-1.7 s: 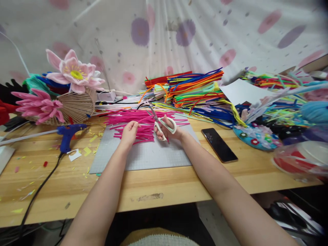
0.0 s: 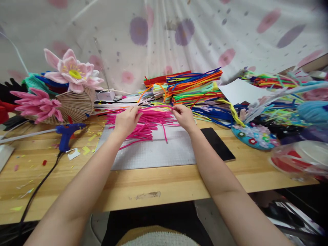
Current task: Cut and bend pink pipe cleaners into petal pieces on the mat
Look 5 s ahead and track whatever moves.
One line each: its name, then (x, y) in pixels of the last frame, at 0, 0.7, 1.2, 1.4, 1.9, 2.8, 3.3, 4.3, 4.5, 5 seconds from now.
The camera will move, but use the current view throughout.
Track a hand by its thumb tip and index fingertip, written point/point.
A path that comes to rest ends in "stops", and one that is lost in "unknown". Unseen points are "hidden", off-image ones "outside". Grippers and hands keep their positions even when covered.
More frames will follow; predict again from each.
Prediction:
white-handled scissors: hidden (186, 121) (186, 121) (186, 121) (186, 121) (184, 119) (165, 116) (155, 126) (156, 124) (159, 125)
pink pipe cleaners: (156, 105) (148, 119) (148, 121) (149, 121) (150, 121) (139, 119) (137, 121) (146, 123) (148, 123) (145, 124)
left hand: (154, 113)/(154, 109) (161, 124)/(162, 126) (164, 126)/(165, 128) (163, 127)/(165, 130) (165, 127)/(164, 132) (146, 122)/(151, 128) (143, 124)/(145, 129) (154, 126)/(156, 130) stops
right hand: (183, 109)/(183, 111) (159, 125)/(164, 129) (161, 123)/(165, 126) (161, 125)/(166, 127) (161, 127)/(165, 128) (196, 119)/(200, 118) (176, 113)/(173, 118) (177, 113)/(163, 127) (179, 112)/(166, 124) (176, 113)/(168, 127)

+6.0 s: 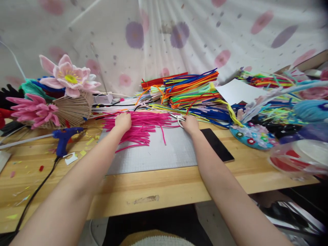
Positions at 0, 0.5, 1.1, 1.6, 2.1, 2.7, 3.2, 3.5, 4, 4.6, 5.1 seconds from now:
white-handled scissors: (180, 120) (183, 124) (183, 124) (183, 124) (183, 124) (183, 124) (183, 124) (181, 123) (183, 115) (151, 131) (155, 127)
pink pipe cleaners: (139, 115) (151, 114) (151, 116) (149, 124) (149, 124) (151, 123) (154, 127) (144, 127) (136, 121) (140, 124) (147, 124)
left hand: (143, 118)/(142, 117) (152, 114)/(154, 114) (158, 123)/(163, 128) (162, 132)/(168, 131) (163, 131)/(166, 132) (158, 126)/(160, 132) (163, 133)/(165, 137) (151, 130)/(154, 134) (144, 126)/(147, 130) (147, 126)/(150, 131) (154, 128)/(157, 132)
right hand: (194, 121)/(193, 118) (178, 115)/(177, 107) (171, 111)/(170, 116) (164, 119)/(167, 121) (163, 119)/(167, 122) (168, 117)/(172, 119) (169, 116)/(173, 120) (193, 119)/(195, 119) (196, 114)/(194, 116) (175, 116)/(162, 132) (180, 114)/(164, 126)

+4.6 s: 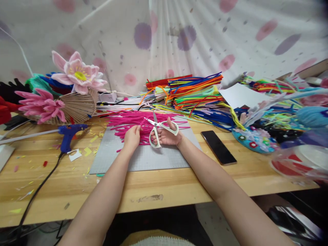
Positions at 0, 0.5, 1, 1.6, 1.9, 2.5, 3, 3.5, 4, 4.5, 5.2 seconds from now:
white-handled scissors: (159, 129) (162, 125) (165, 124) (183, 120) (184, 121) (184, 121) (189, 123) stops
pink pipe cleaners: (145, 123) (151, 123) (149, 124) (139, 130) hidden hidden hidden hidden hidden hidden hidden
pink pipe cleaners: hidden hidden hidden hidden hidden (147, 113) (160, 117) (151, 115) (144, 122) (149, 119) (153, 122)
left hand: (151, 125)/(154, 130) (158, 127)/(161, 131) (156, 127)/(158, 132) (150, 128)/(149, 126) (152, 126)/(152, 128) (149, 118)/(150, 118) (166, 119)/(168, 118) (148, 117)/(149, 121) (151, 117)/(156, 116) (160, 121)/(166, 122) (166, 127)/(168, 130)
right hand: (180, 116)/(167, 131) (184, 114)/(169, 126) (181, 114)/(173, 127) (194, 120)/(197, 120) (197, 121)/(202, 117) (196, 121)/(200, 118) (172, 123)/(172, 124) (179, 115)/(182, 120) (159, 132)/(162, 134) (159, 131)/(162, 133) (167, 124)/(168, 125)

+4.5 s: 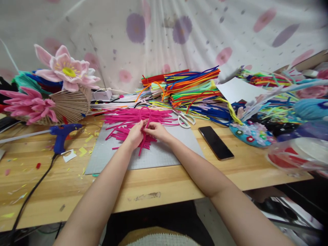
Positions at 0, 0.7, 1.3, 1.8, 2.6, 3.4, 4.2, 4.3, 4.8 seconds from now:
white-handled scissors: (184, 120) (184, 120) (184, 120) (184, 120) (184, 120) (183, 119) (175, 108) (166, 115) (154, 127)
pink pipe cleaners: (145, 117) (149, 120) (148, 119) (148, 120) (152, 119) (139, 121) (135, 119) (134, 119) (141, 121)
left hand: (156, 119)/(162, 120) (162, 125)/(164, 127) (167, 130)/(163, 131) (170, 131)/(167, 134) (166, 126)/(165, 134) (147, 123)/(149, 131) (142, 122)/(146, 129) (141, 122)/(145, 128) (148, 123)/(151, 129)
right hand: (156, 129)/(158, 130) (163, 121)/(164, 122) (160, 123)/(162, 124) (162, 120)/(165, 122) (165, 118)/(167, 119) (195, 116)/(198, 116) (186, 109)/(184, 109) (178, 107)/(172, 115) (173, 114)/(159, 130)

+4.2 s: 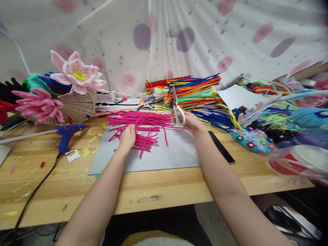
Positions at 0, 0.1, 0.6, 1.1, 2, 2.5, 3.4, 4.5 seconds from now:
white-handled scissors: (178, 111) (169, 119) (158, 130) (160, 127) (183, 120) (182, 121) (184, 121) (181, 120)
pink pipe cleaners: (138, 122) (138, 121) (145, 123) (149, 125) hidden hidden hidden hidden
pink pipe cleaners: hidden hidden hidden hidden hidden hidden (155, 115) (151, 98)
pile of short pink pipe cleaners: (140, 141) (140, 141) (140, 141) (140, 141) (140, 137) (141, 132) (132, 132) (132, 132)
left hand: (145, 124)/(149, 132) (144, 124)/(148, 131) (152, 126)/(154, 132) (156, 129)/(157, 133) (164, 147)/(162, 129) (155, 140)/(156, 128) (160, 123)/(162, 120) (145, 108)/(148, 112)
right hand: (189, 113)/(186, 113) (181, 111)/(175, 119) (176, 117)/(162, 133) (180, 115)/(165, 129) (191, 121)/(194, 120) (194, 121)/(196, 119) (198, 122)/(199, 119) (190, 121)/(195, 113)

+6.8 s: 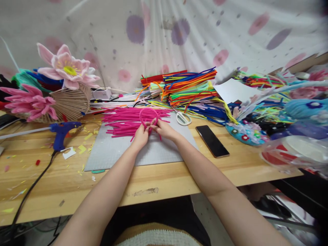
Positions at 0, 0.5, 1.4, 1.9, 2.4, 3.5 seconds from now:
pink pipe cleaners: (149, 115) (148, 114) (152, 117) (152, 116) (153, 115) (160, 121)
left hand: (161, 127)/(163, 123) (161, 125)/(163, 122) (165, 129)/(166, 129) (167, 130)/(167, 130) (166, 131)/(169, 129) (169, 137)/(167, 136)
right hand: (163, 125)/(164, 126) (161, 125)/(164, 127) (164, 123)/(166, 125) (162, 125)/(167, 127) (163, 124)/(163, 119) (168, 121)/(173, 123)

